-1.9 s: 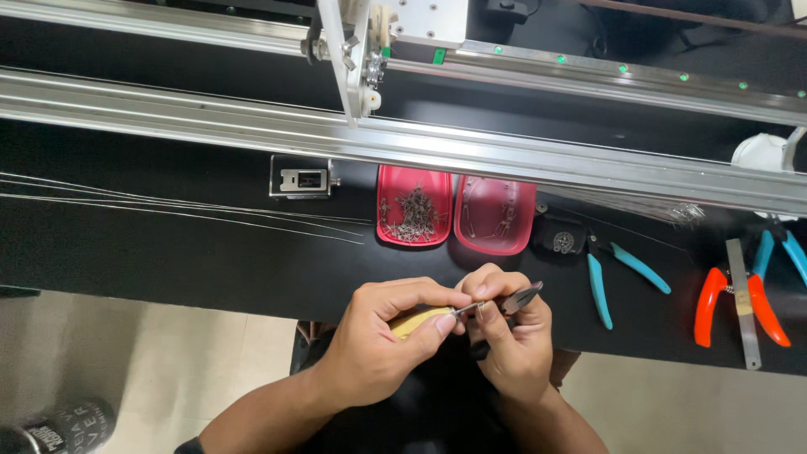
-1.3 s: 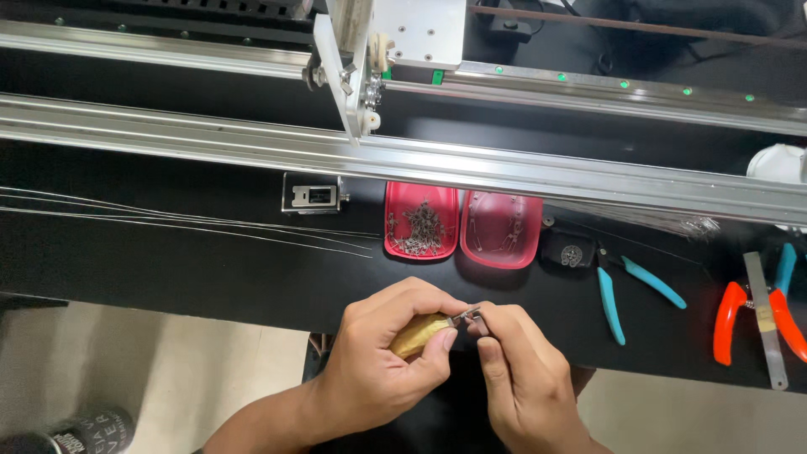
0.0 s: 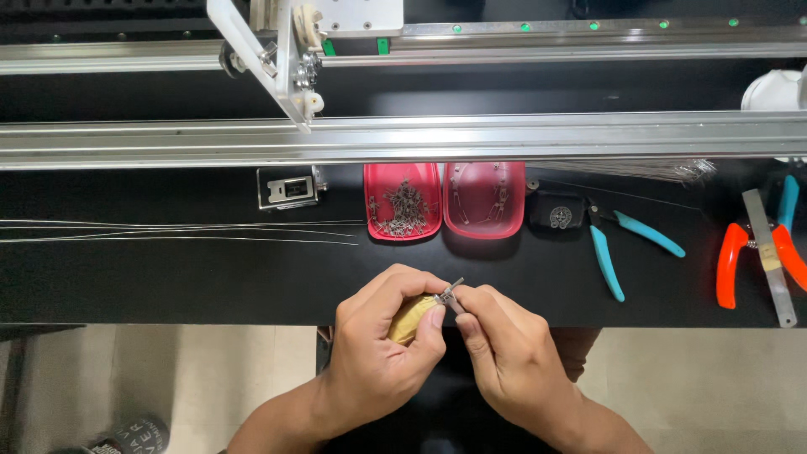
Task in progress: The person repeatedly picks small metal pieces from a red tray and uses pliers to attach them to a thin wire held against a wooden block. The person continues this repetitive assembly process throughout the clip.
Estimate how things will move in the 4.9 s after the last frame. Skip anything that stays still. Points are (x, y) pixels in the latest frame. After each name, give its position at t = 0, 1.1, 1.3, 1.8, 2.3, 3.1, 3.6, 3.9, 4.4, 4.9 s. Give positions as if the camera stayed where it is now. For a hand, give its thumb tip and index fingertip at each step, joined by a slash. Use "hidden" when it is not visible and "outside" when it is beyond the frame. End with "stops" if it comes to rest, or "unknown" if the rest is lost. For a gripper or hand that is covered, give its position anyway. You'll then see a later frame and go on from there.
wooden-handled tool with metal pin: (414, 317) (430, 319) (430, 318) (431, 314) (445, 212) (381, 222) (429, 299) (445, 323) (444, 313) (447, 314)
black-handled flat-nose pliers: (455, 305) (469, 308) (466, 307) (473, 300) (514, 290) (523, 304) (536, 303) (549, 297) (527, 300) (488, 295)
small metal wire spring: (445, 296) (459, 302) (457, 300) (461, 292) hidden hidden hidden hidden hidden hidden
small metal wire spring: hidden hidden hidden hidden hidden hidden (484, 294) (501, 289) (480, 285) (477, 292)
left hand: (437, 305)/(445, 291) (453, 311)/(457, 294) (450, 312)/(456, 295) (451, 309)/(459, 293) (445, 226)/(459, 172) (413, 219)/(415, 221) (472, 301)/(475, 266) (474, 320)/(495, 285) (463, 303)/(473, 282) (461, 305)/(473, 285)
right hand: (463, 321)/(450, 302) (477, 319)/(464, 320) (474, 317)/(463, 320) (483, 311)/(462, 308) (522, 300)/(498, 304) (495, 306)/(500, 301) (492, 301)/(498, 285) (508, 296)/(508, 287) (502, 322)/(513, 253) (497, 310)/(478, 295)

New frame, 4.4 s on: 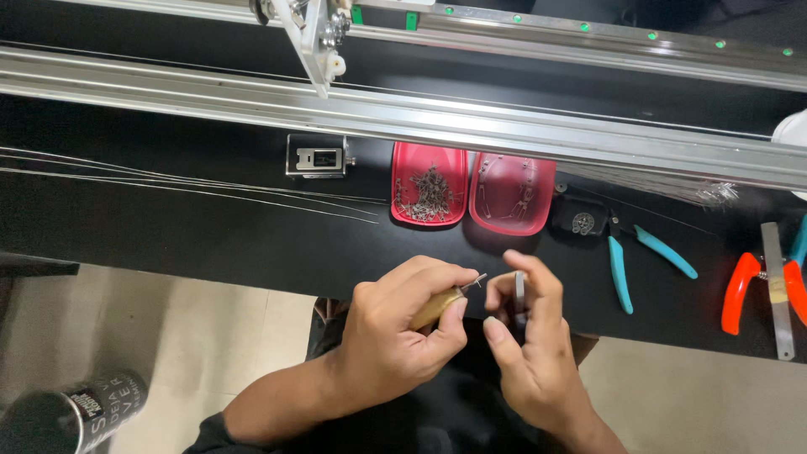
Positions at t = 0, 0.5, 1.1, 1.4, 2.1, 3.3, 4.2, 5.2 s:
wooden-handled tool with metal pin: (438, 305) (440, 306) (448, 304) (450, 305) (450, 304) (367, 220) (427, 299) (442, 317)
black-handled flat-nose pliers: (520, 303) (482, 294) (498, 300) (485, 299) (486, 300) (510, 310) (517, 293) (548, 306)
small metal wire spring: hidden hidden hidden hidden hidden hidden (477, 288) (498, 299)
left hand: (457, 298)/(470, 278) (454, 300)/(470, 281) (464, 298)/(476, 280) (468, 297)/(476, 283) (468, 305)/(479, 288) (379, 225)/(374, 213) (462, 293)/(462, 293) (470, 317)/(488, 302)
right hand: (493, 322)/(512, 255) (489, 309)/(472, 292) (505, 312)/(483, 293) (493, 312)/(477, 301) (496, 313)/(479, 314) (517, 318)/(493, 324) (487, 302)/(482, 283) (504, 301)/(508, 304)

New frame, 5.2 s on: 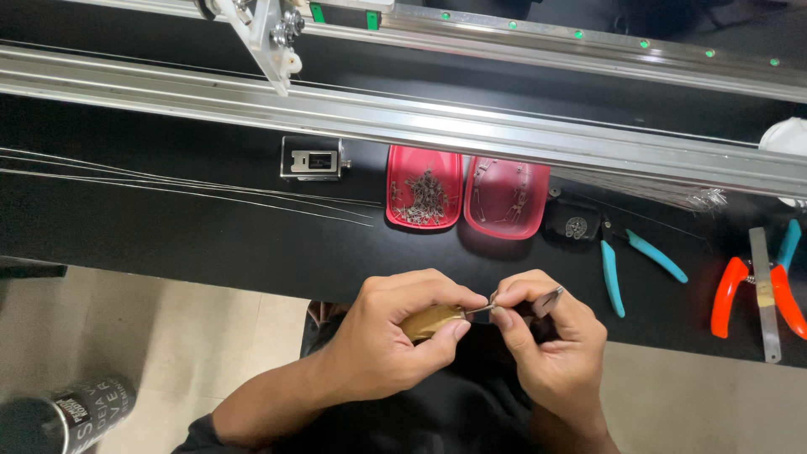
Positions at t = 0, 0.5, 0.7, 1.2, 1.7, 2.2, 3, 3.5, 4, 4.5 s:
wooden-handled tool with metal pin: (435, 320) (439, 312) (439, 307) (434, 300) (435, 302) (429, 304) (432, 307) (430, 308) (433, 328) (435, 345)
black-handled flat-nose pliers: (541, 310) (529, 296) (530, 292) (483, 295) (479, 297) (467, 302) (469, 301) (474, 301) (531, 340) (526, 369)
small metal wire spring: (492, 303) (480, 298) (474, 294) (467, 283) (467, 285) (460, 287) (463, 294) (463, 293) (474, 330) (480, 347)
left hand: (463, 321)/(481, 306) (461, 314)/(473, 298) (460, 305)/(472, 289) (456, 291)/(468, 277) (449, 295)/(462, 280) (449, 296)/(459, 284) (456, 302)/(464, 288) (453, 308)/(461, 291) (457, 336)/(471, 321) (459, 355)/(475, 336)
right hand: (497, 305)/(502, 308) (481, 299)/(498, 269) (481, 303)/(497, 255) (488, 309)/(469, 281) (484, 315)/(463, 294) (475, 318)/(458, 305) (477, 314)/(461, 309) (482, 315)/(464, 318) (457, 360)/(497, 303) (471, 363)/(492, 329)

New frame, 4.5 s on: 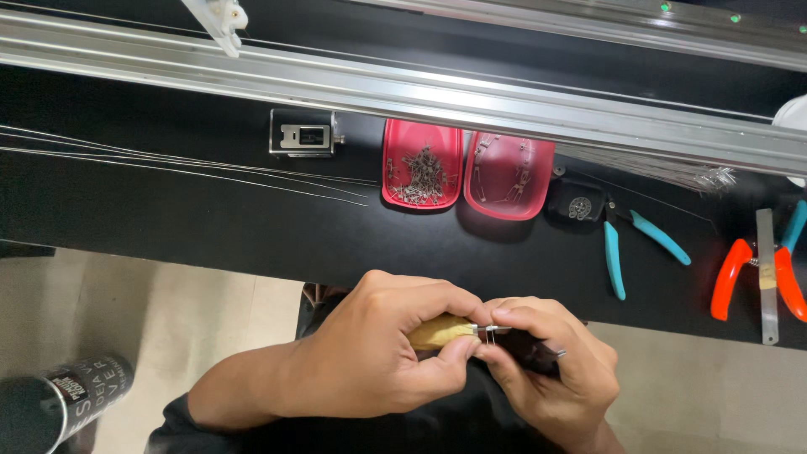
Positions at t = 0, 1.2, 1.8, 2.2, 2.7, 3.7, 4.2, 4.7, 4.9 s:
wooden-handled tool with metal pin: (444, 332) (451, 300) (443, 302) (441, 296) (443, 303) (395, 195) (390, 205) (396, 197) (386, 194)
black-handled flat-nose pliers: (536, 354) (690, 443) (502, 299) (495, 291) (478, 295) hidden hidden (721, 410) (585, 352)
small metal wire spring: (489, 333) (489, 301) (491, 287) (485, 279) (474, 289) hidden hidden hidden hidden
left hand: (469, 342)/(486, 323) (472, 310)/(486, 299) (475, 303)/(486, 281) (464, 292)/(475, 276) (462, 299)/(474, 284) (403, 200)/(417, 172) (397, 206)/(404, 185) (408, 195)/(400, 197) (404, 193)/(395, 190)
right hand: (478, 348)/(501, 314) (696, 450)/(636, 448) (510, 313)/(485, 288) (503, 307)/(477, 302) (487, 309)/(475, 306) unknown

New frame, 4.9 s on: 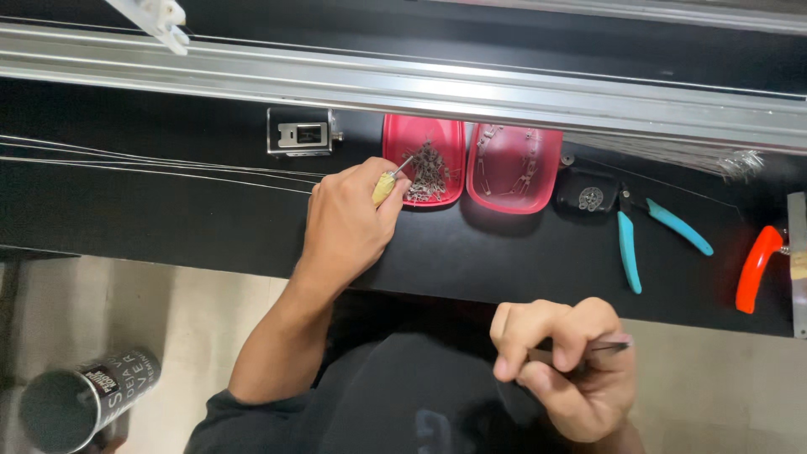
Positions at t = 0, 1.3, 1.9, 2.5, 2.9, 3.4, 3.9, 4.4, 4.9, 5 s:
wooden-handled tool with metal pin: (386, 185) (405, 247) (448, 296) (449, 303) (449, 284) (444, 287) stops
black-handled flat-nose pliers: (590, 349) (517, 283) (557, 278) (571, 301) (505, 287) (489, 279) (478, 280) (483, 276) stops
small metal wire spring: hidden (461, 256) (518, 282) (512, 295) (485, 264) (478, 270) (468, 266) (475, 268) stops
left hand: (403, 184)/(395, 181) (448, 244)/(444, 257) (482, 300)/(505, 282) (482, 305)/(511, 286) (466, 274)/(483, 252) (458, 283)/(478, 262) (455, 274)/(466, 258) (464, 279)/(474, 264) stops
right hand: (531, 366)/(563, 363) (470, 257)/(474, 255) (518, 285)/(512, 275) (518, 283)/(516, 283) (495, 311)/(487, 272) (496, 294)/(477, 283) (486, 292)/(467, 278) (490, 290)/(473, 284) (495, 286)/(472, 293) (494, 285)/(474, 293)

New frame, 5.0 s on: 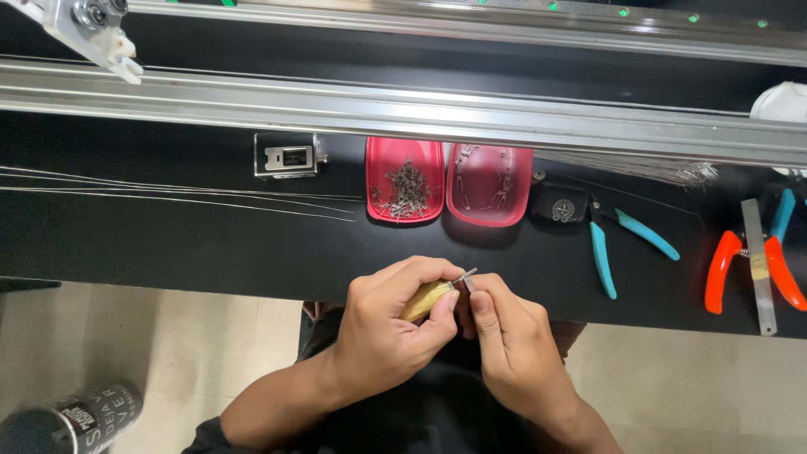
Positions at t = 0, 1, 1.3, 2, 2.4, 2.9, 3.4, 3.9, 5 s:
wooden-handled tool with metal pin: (427, 299) (376, 176) (389, 237) (437, 310) (430, 307) (420, 305) (427, 291) (412, 303) (420, 299)
black-handled flat-nose pliers: (472, 286) (478, 300) (511, 300) (536, 288) (531, 283) (477, 295) (482, 293) (454, 293) (462, 289)
small metal wire spring: hidden hidden (442, 248) (492, 280) (481, 283) (464, 284) (462, 274) (443, 282) (452, 282)
left hand: (449, 293)/(457, 276) (377, 182)/(362, 189) (433, 244)/(431, 255) (461, 307)/(486, 275) (457, 304)/(479, 280) (445, 297)/(460, 280) (431, 288)/(449, 264) (432, 294)/(441, 278) (436, 298)/(445, 276)
right hand: (478, 297)/(460, 306) (489, 305)/(460, 311) (471, 288)/(475, 274) (502, 286)/(498, 273) (488, 288)/(498, 267) (486, 307)/(467, 279) (485, 308)/(465, 297) (462, 308)/(445, 293) (472, 303)/(456, 312)

